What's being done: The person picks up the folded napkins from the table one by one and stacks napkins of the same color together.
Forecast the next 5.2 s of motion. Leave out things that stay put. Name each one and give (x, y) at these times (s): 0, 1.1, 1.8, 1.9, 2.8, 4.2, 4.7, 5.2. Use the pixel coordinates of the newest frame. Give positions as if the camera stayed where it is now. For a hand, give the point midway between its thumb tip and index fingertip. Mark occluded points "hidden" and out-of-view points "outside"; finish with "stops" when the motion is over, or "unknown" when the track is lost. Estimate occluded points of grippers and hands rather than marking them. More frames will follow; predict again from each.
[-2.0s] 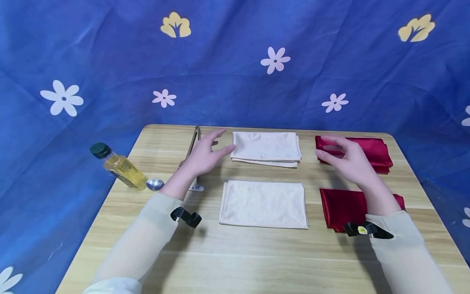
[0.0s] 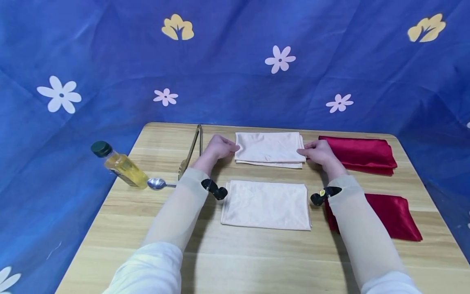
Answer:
folded white satin napkin: (269, 149) (272, 149) (271, 152) (271, 151) (272, 149) (271, 170) (271, 177) (271, 183)
left hand: (225, 147) (228, 148) (228, 147) (227, 148) (225, 146) (218, 164) (217, 173) (216, 180)
right hand: (289, 149) (291, 148) (290, 148) (291, 149) (294, 147) (299, 165) (299, 174) (298, 181)

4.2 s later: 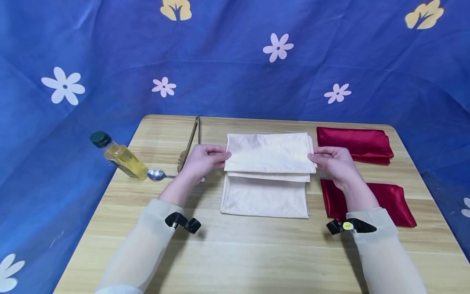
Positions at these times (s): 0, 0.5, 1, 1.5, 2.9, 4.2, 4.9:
folded white satin napkin: (269, 155) (269, 163) (268, 169) (268, 172) (266, 188) stops
left hand: (216, 153) (215, 162) (214, 169) (214, 171) (215, 187) stops
right hand: (297, 154) (298, 162) (297, 169) (296, 171) (292, 189) stops

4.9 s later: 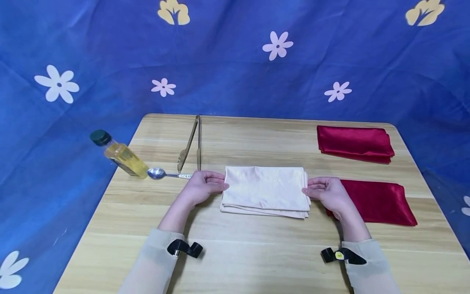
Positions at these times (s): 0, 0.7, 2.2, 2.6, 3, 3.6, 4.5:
left hand: (214, 183) (212, 181) (254, 149) (276, 148) (299, 145) (316, 137) (314, 137)
right hand: (293, 188) (294, 188) (375, 162) (383, 153) (384, 148) (376, 148) (376, 147)

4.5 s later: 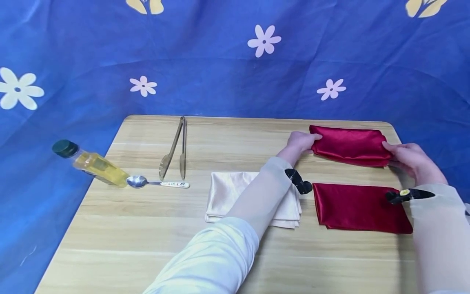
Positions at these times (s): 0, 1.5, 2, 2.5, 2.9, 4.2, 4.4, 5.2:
folded red satin napkin: (350, 145) (349, 147) (354, 147) (357, 149) (361, 152) (366, 182) (366, 186) (363, 203)
left hand: (306, 139) (303, 140) (304, 144) (306, 145) (307, 149) (310, 179) (310, 184) (310, 198)
right hand: (371, 148) (370, 147) (381, 146) (385, 149) (388, 152) (399, 182) (400, 187) unknown

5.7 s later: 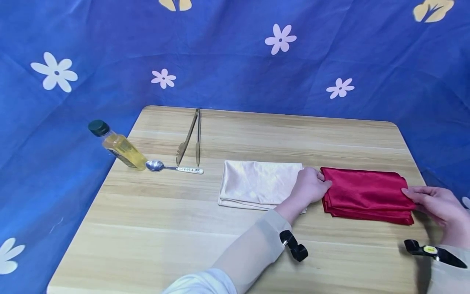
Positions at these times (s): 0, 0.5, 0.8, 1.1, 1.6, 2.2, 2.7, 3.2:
left hand: (317, 183) (315, 186) (316, 187) (316, 188) (316, 190) (315, 191) (314, 172) unknown
right hand: (395, 192) (399, 194) (398, 196) (396, 198) (397, 198) (395, 198) (411, 184) unknown

